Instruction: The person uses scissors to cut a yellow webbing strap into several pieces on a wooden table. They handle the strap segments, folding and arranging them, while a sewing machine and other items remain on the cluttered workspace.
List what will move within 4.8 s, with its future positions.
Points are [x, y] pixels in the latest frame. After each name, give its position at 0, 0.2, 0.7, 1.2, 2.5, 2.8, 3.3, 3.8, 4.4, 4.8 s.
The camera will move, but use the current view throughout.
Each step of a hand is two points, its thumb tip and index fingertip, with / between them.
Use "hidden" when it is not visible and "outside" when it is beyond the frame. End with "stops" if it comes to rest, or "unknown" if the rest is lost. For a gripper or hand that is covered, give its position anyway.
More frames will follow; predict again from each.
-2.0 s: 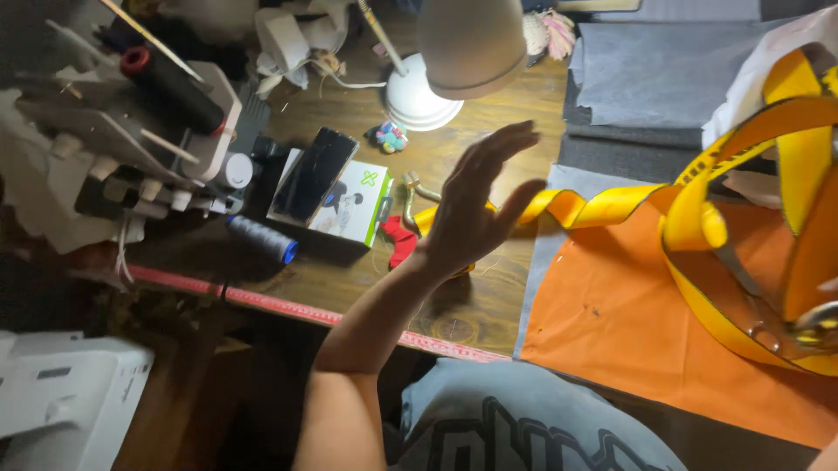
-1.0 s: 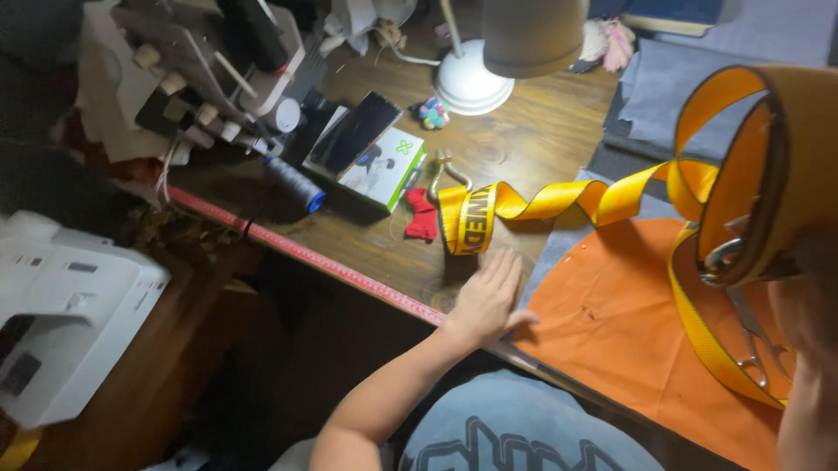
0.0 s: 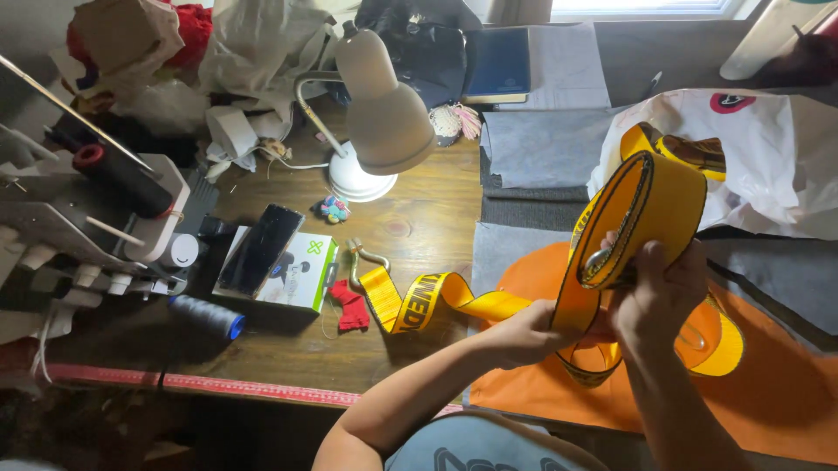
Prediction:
yellow webbing strap with metal hook and ring: [638, 229] [625, 213] [593, 263] [554, 314] outside outside outside outside outside outside
left hand: [587, 331]/[614, 323] [566, 321]/[595, 318] [558, 336]/[570, 328] [540, 284]/[554, 286] [432, 426]/[440, 428] outside outside outside outside outside
right hand: [652, 239]/[654, 237] [646, 212]/[642, 200] [550, 297]/[571, 285] [579, 308]/[578, 292] [495, 431]/[443, 390] [401, 334]/[358, 305] [398, 353]/[383, 330] [448, 453]/[463, 463] outside outside

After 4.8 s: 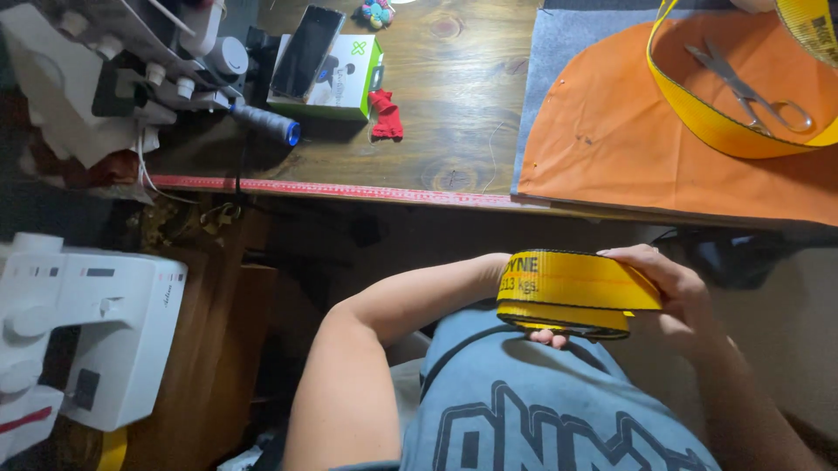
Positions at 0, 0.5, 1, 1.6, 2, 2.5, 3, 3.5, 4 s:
yellow webbing strap with metal hook and ring: [574, 293] [592, 287] [597, 252] [678, 237] [706, 177] [755, 183] [773, 127] [798, 162] outside
left hand: [558, 262]/[560, 272] [596, 234]/[598, 255] [568, 252]/[565, 205] [627, 277]/[639, 200] [684, 171]/[695, 108] [668, 113]/[724, 69] [740, 114]/[739, 73] [742, 171]/[800, 21] [753, 34]/outside
right hand: [626, 315]/[605, 259] [620, 332]/[631, 269] [622, 291]/[641, 241] [709, 255]/[794, 190] [683, 198]/[804, 141] [764, 239]/outside [780, 205]/outside [824, 208]/outside outside

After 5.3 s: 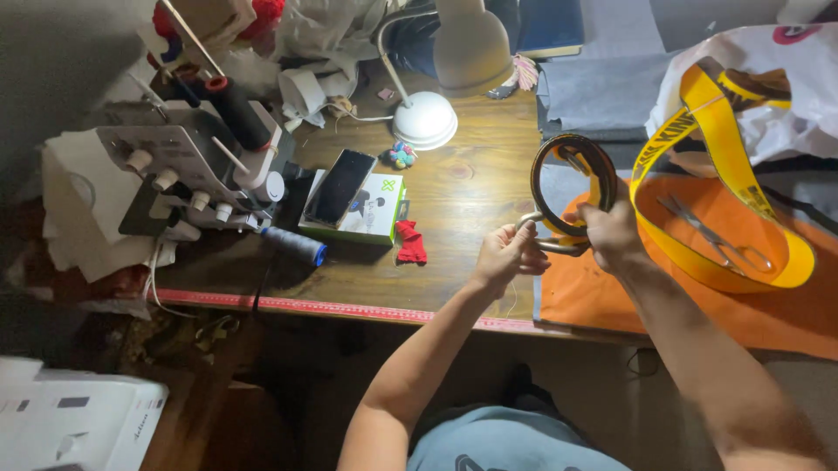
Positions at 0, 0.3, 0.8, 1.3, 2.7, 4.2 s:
yellow webbing strap with metal hook and ring: [574, 187] [521, 153] [504, 131] [519, 105] stops
yellow webbing strap with metal hook and ring: [727, 177] [727, 177] [727, 177] [727, 177] [665, 180] [549, 217]
left hand: [531, 223]/[532, 235] [495, 160]/[501, 183] [462, 121]/[469, 138] [501, 114]/[469, 95] [641, 113]/[638, 141] [489, 271]/[484, 258]
right hand: [578, 209]/[597, 180] [529, 169]/[540, 157] [502, 104]/[523, 111] [512, 112]/[541, 106] [650, 186]/[647, 179] [621, 148]/[619, 138]

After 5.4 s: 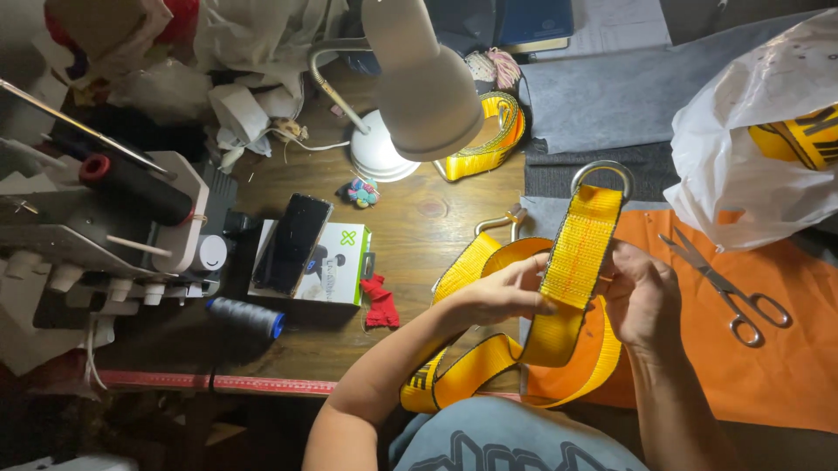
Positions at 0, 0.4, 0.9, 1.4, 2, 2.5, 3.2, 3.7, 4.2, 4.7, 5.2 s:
yellow webbing strap with metal hook and ring: [543, 314] [541, 319] [536, 321] [559, 329] [558, 331] [552, 326] [549, 320] [546, 317] [550, 315] [565, 312] [552, 305]
metal scissors: [724, 287] [724, 287] [724, 287] [722, 380] [671, 335] [681, 303] [646, 275] [646, 270] [678, 208] [672, 207] [688, 228]
left hand: [560, 306]/[574, 263] [587, 274]/[584, 257] [572, 278]/[568, 278] [592, 309]/[581, 299] [585, 274]/[583, 273] [586, 278]/[583, 279] [576, 269]/[565, 275] [570, 267]/[561, 274] [432, 237]/[428, 240] [565, 321]/[578, 275] [580, 293]/[576, 294]
right hand: [594, 256]/[584, 250] [587, 243]/[582, 264] [741, 315]/[743, 289] [719, 430]/[742, 394] [696, 357]/[718, 348] [756, 299]/[730, 313] [690, 261]/[685, 272] [687, 268]/[683, 277] [605, 245]/[636, 234] [656, 221]/[656, 241] [652, 272]/[657, 256]

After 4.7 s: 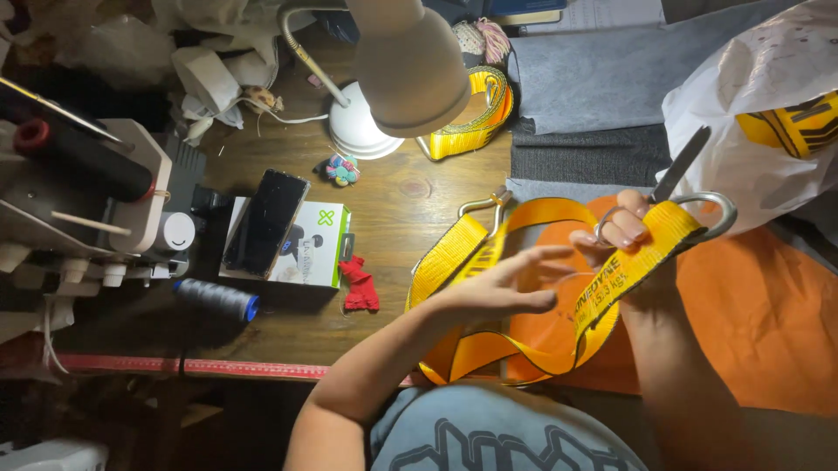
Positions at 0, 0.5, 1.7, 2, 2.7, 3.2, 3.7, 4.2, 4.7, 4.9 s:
yellow webbing strap with metal hook and ring: [550, 294] [536, 287] [540, 283] [540, 280] [533, 285] [539, 284] [560, 271] [560, 274] [543, 281] [535, 272]
metal scissors: [661, 190] [674, 207] [611, 220] [611, 219] [614, 209] [660, 209] [718, 284] [768, 290] [654, 297] [632, 286]
left hand: [551, 304]/[566, 257] [565, 276]/[560, 277] [531, 224]/[518, 229] [525, 220]/[512, 229] [440, 210]/[445, 213] [297, 320]/[275, 298] [583, 298]/[594, 269] [582, 299]/[591, 279] [565, 272]/[573, 257] [562, 273]/[571, 258]
right hand: [647, 203]/[646, 223] [638, 255]/[644, 239] [676, 238]/[654, 230] [681, 229]/[661, 233] [637, 248]/[640, 226] [591, 249]/[619, 243] [619, 270]/[667, 286] [687, 290]/[715, 278] [666, 322]/[688, 309] [673, 307]/[671, 289]

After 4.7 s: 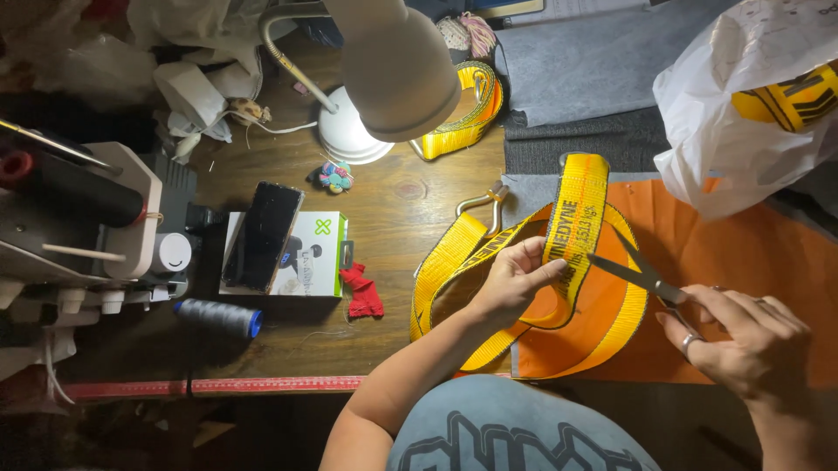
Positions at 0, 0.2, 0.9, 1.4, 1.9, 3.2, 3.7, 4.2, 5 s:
yellow webbing strap with metal hook and ring: [543, 275] [535, 267] [541, 268] [544, 281] [551, 280] [578, 289] [582, 275] [605, 261] [600, 274]
metal scissors: [657, 285] [634, 276] [747, 268] [717, 291] [812, 390] stops
left hand: [565, 264]/[571, 248] [562, 265]/[570, 249] [554, 256]/[563, 241] [553, 239]/[557, 255] [586, 220]/[606, 186] [640, 208]/[671, 236] [658, 249]/[641, 208] [647, 210]/[625, 151] [634, 238]/[630, 237]
right hand: [670, 306]/[690, 291] [676, 290]/[672, 272] [729, 299]/[745, 295] [722, 325]/[722, 292] [644, 260]/[621, 263] [616, 260]/[616, 264] [661, 245]/[729, 182] [615, 238]/[651, 204] [677, 233]/[684, 194]

